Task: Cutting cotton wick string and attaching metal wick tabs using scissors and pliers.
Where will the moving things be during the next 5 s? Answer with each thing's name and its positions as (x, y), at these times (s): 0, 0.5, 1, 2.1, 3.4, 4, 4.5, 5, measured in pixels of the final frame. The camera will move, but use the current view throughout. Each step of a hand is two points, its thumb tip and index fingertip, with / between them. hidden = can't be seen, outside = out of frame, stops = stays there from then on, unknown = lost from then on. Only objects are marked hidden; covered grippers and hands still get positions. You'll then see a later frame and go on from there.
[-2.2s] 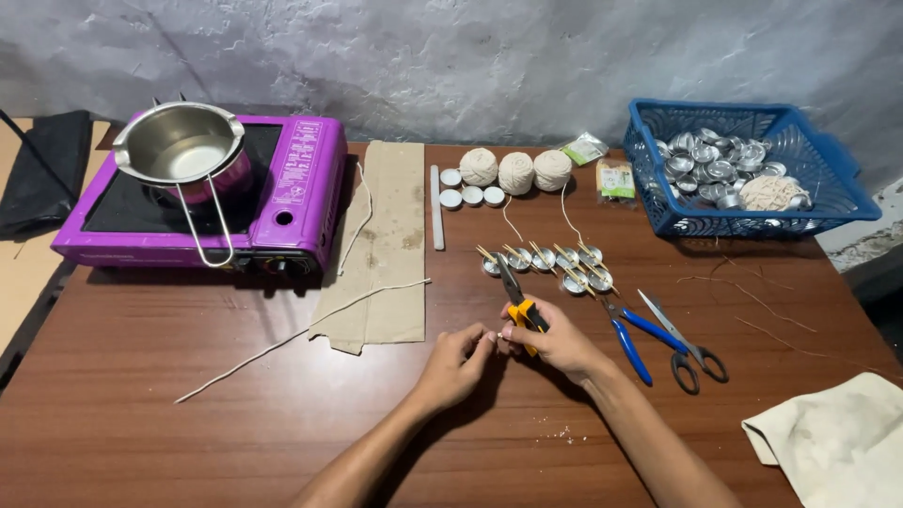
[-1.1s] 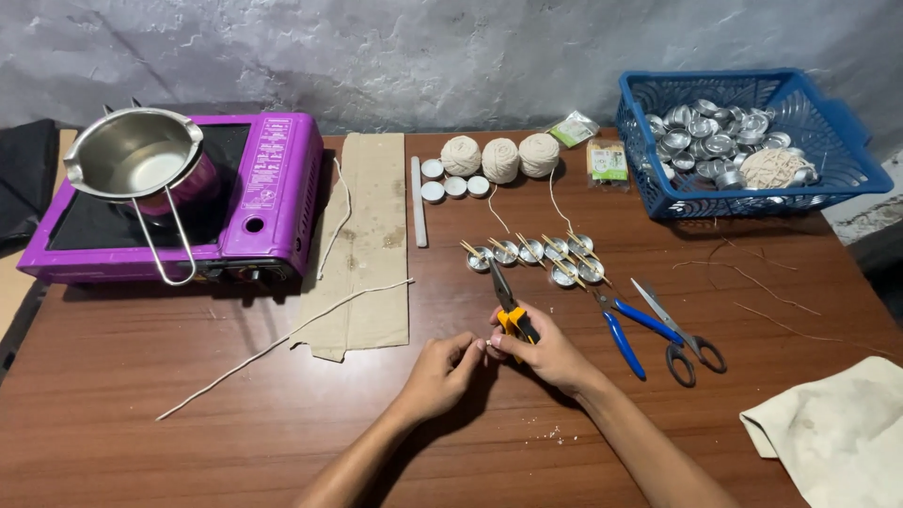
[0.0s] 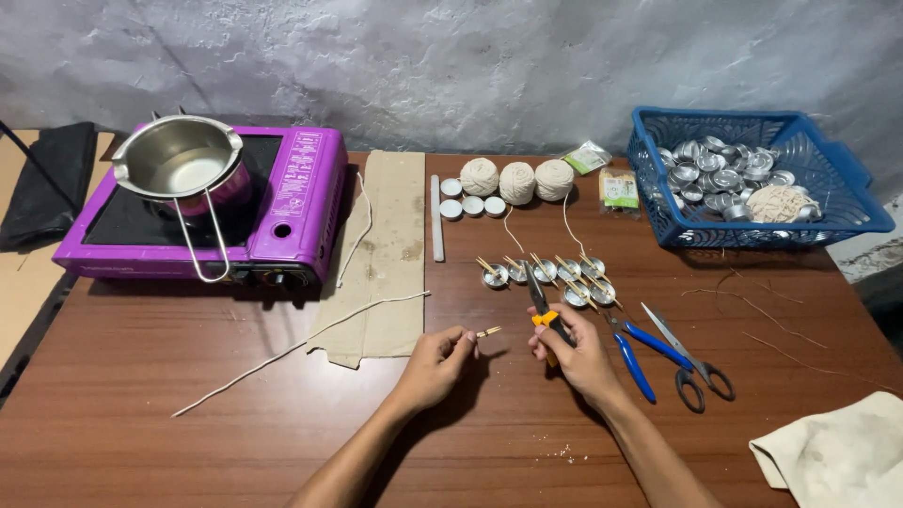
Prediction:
yellow and black needle-nose pliers: (545, 316) (550, 334) (555, 333) (546, 345) (546, 343) (547, 349) stops
short wick with metal tab: (487, 332) (490, 339) (493, 346) (500, 355) stops
left hand: (471, 334)/(474, 360) (480, 341)/(475, 364) (480, 347)/(467, 373) (486, 357)/(479, 378) (485, 353)/(485, 380) (485, 356)/(484, 383) (487, 360)/(481, 387) (484, 357)/(488, 384)
right hand: (537, 328)/(529, 308) (559, 341)/(537, 320) (573, 342)/(547, 320) (560, 351)/(537, 334) (559, 353)/(537, 333) (558, 351)/(543, 327) stops

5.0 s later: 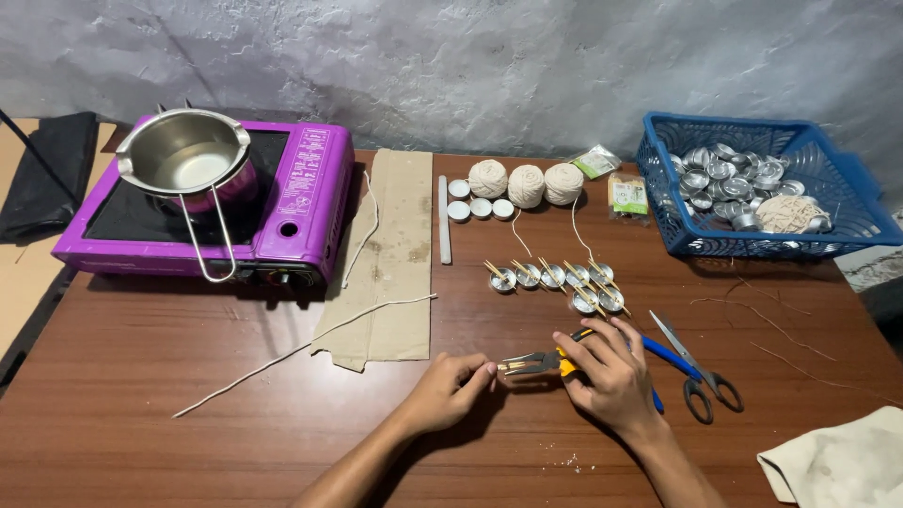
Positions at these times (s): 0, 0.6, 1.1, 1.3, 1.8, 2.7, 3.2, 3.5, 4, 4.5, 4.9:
right hand: (569, 360)/(557, 336) (574, 364)/(554, 338) (569, 366)/(557, 338) (561, 369)/(557, 340) (547, 373)/(560, 336) (561, 366)/(562, 350) (565, 364)/(565, 352) (566, 366)/(565, 353) (563, 359)/(568, 356) (562, 359)/(561, 342) (564, 363)/(564, 347)

